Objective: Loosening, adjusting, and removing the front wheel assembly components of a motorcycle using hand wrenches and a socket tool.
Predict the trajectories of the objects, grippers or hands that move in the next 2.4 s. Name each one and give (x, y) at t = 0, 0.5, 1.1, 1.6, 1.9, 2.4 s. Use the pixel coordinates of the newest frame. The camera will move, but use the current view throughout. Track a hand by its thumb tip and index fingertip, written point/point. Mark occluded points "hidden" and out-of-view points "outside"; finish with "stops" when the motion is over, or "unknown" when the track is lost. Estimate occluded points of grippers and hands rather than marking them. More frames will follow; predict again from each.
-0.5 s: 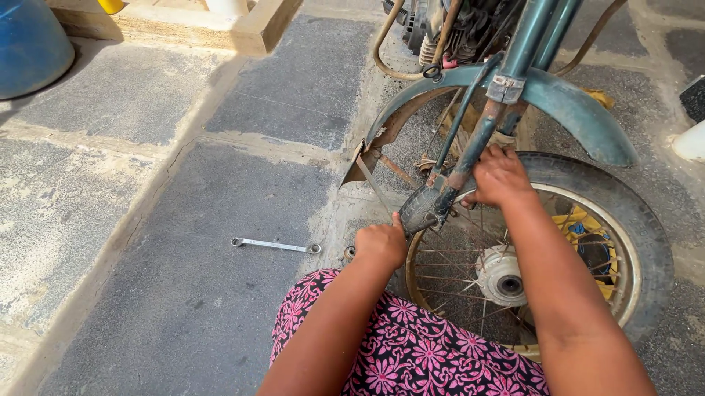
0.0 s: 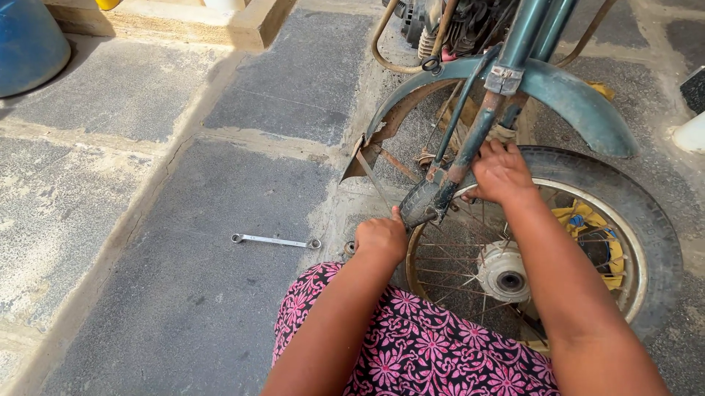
spoked motorcycle wheel with tire: (527, 265) (525, 275) (582, 336) (622, 360) (631, 356) (581, 331)
right hand: (468, 203)/(474, 161) (465, 201)/(475, 159) (596, 261)/(624, 204) (666, 288)/outside (693, 293)/outside (574, 259)/(592, 201)

